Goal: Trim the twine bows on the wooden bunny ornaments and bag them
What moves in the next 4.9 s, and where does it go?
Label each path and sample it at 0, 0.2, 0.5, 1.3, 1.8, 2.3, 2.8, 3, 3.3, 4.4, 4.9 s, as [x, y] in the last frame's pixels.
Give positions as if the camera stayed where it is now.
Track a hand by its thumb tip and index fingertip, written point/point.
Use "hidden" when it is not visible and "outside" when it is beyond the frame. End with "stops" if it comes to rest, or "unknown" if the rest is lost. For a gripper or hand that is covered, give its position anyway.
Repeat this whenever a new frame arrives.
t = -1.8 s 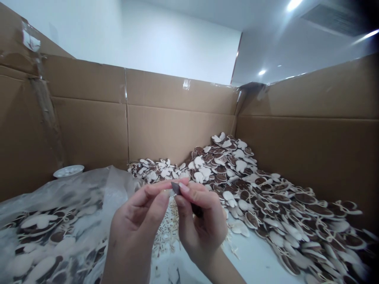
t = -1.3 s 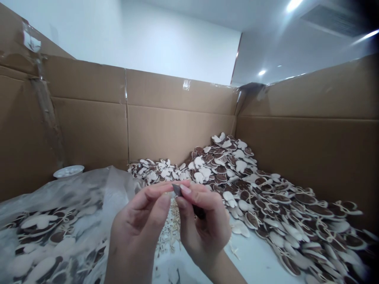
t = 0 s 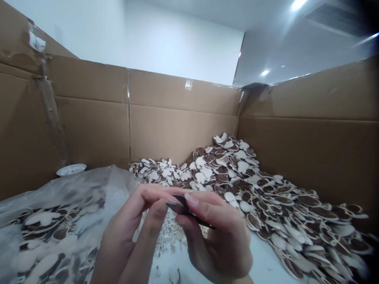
black thread snips: [189, 211] [187, 209] [188, 211] [183, 209] [180, 206] [177, 208] [178, 208] [179, 206] [181, 203] [184, 203] [181, 204]
small twine bow: hidden hidden hidden hidden hidden [156, 196] [158, 195] [159, 194] [162, 194] [164, 194] [163, 191]
left hand: [167, 188]/[178, 201] [166, 189]/[178, 194] [165, 192]/[179, 199] [160, 193]/[175, 201] [158, 194]/[174, 199] [158, 192]/[173, 197] [161, 193]/[170, 200] [162, 193]/[170, 191] [155, 193]/[168, 193] [168, 188]/[173, 198] [164, 185]/[173, 188]
right hand: [182, 217]/[185, 205] [181, 217]/[183, 206] [183, 217]/[183, 203] [178, 215]/[175, 204] [174, 210]/[172, 202] [172, 213]/[169, 202] [174, 214]/[171, 202] [175, 209]/[173, 199] [176, 206]/[173, 198] [180, 207]/[177, 198] [176, 208]/[172, 199]

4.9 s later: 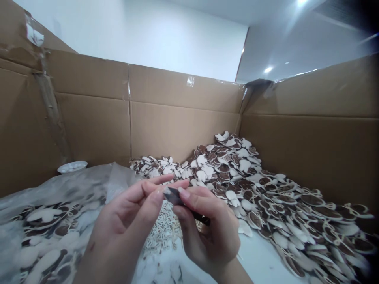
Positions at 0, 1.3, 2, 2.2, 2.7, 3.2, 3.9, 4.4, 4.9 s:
black thread snips: [185, 204] [182, 209] [171, 205] [172, 202] [170, 196] [174, 197] [183, 199] [186, 199] [183, 197]
small twine bow: [165, 190] [165, 199] [162, 196] [161, 196] [161, 192] [164, 191] [167, 189] [170, 190] [170, 193]
left hand: [167, 184]/[175, 186] [167, 188]/[176, 194] [160, 187]/[172, 190] [163, 182]/[174, 196] [161, 187]/[169, 194] [168, 179]/[174, 194] [172, 191]/[170, 197] [178, 195]/[171, 197] [177, 199]/[172, 196]
right hand: [180, 208]/[176, 199] [177, 215]/[173, 208] [174, 212]/[168, 211] [175, 207]/[169, 208] [173, 201]/[169, 205] [174, 202]/[171, 204] [178, 200]/[175, 200] [177, 201]/[176, 199] [182, 199]/[179, 202]

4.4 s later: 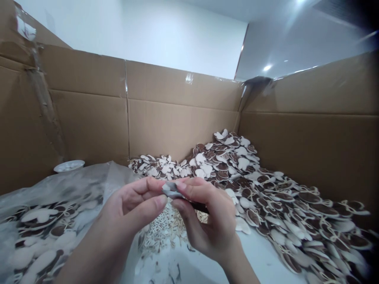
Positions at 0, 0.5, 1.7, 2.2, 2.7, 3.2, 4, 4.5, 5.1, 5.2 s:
black thread snips: [183, 198] [180, 196] [201, 188] [214, 217] [207, 239] [209, 219] [195, 196] [191, 217] [189, 207] [189, 208]
small twine bow: [166, 189] [167, 192] [171, 189] [183, 197] [182, 204] [179, 201] [160, 190] [171, 200] [169, 191] [169, 191]
left hand: [175, 194]/[168, 196] [174, 199]/[169, 196] [176, 181]/[176, 196] [186, 189]/[185, 196] [172, 198]/[182, 206] [165, 202]/[175, 201] [157, 182]/[158, 204] [167, 187]/[168, 204] [159, 190]/[168, 197] [158, 190]/[167, 196]
right hand: [174, 200]/[173, 198] [179, 199]/[176, 202] [204, 201]/[209, 183] [188, 205]/[183, 206] [200, 211]/[178, 209] [194, 213]/[181, 208] [200, 202]/[190, 196] [183, 225]/[187, 204] [179, 212]/[186, 205] [180, 211]/[186, 206]

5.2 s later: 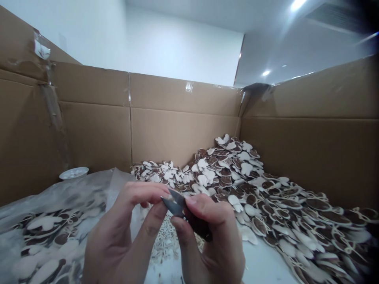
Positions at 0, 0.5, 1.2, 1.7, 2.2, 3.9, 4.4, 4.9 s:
left hand: [159, 197]/[167, 203] [159, 201]/[169, 204] [160, 202]/[162, 207] [159, 206]/[158, 207] [158, 207]/[160, 204] unknown
right hand: [181, 218]/[185, 213] [177, 221]/[183, 212] [180, 222]/[183, 217] [181, 222]/[180, 219] [183, 217]/[182, 209] [181, 215]/[177, 209] [179, 216]/[176, 211] [181, 217]/[180, 208]

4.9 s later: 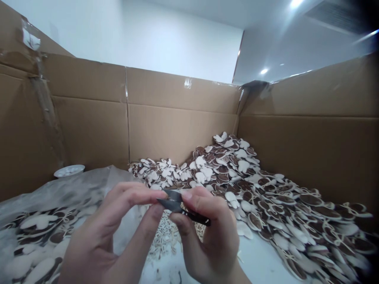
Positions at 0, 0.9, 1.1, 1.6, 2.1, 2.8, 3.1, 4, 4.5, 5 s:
black thread snips: [184, 208] [191, 209] [191, 208] [192, 210] [196, 207] [218, 205] [210, 197] [213, 249] [202, 250] [220, 222]
small twine bow: hidden [171, 199] [170, 197] [171, 203] [179, 206] [184, 208] [184, 203] [178, 205] [177, 204] [177, 201]
right hand: [180, 215]/[179, 206] [181, 214]/[188, 209] [180, 215]/[189, 204] [184, 220]/[190, 203] [185, 210]/[191, 208] [177, 211]/[186, 206] [187, 196]/[189, 211] [186, 210]/[180, 202] [191, 207]/[179, 208] [193, 193]/[189, 200]

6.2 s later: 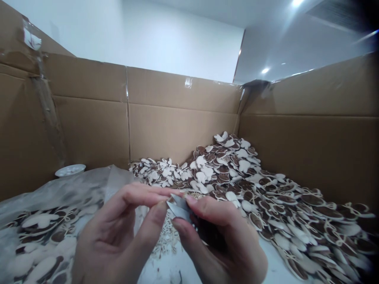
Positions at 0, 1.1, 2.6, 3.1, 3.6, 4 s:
small twine bow: [170, 200] [169, 201] [172, 209] [172, 208] [172, 206] [170, 204]
left hand: [165, 199]/[167, 212] [165, 196]/[168, 207] [162, 202]/[169, 211] [165, 207]/[172, 213] stops
right hand: [178, 217]/[185, 210] [180, 219]/[185, 212] [180, 226]/[187, 217] [182, 224]/[190, 213] [183, 220]/[184, 219] [178, 223]/[183, 219]

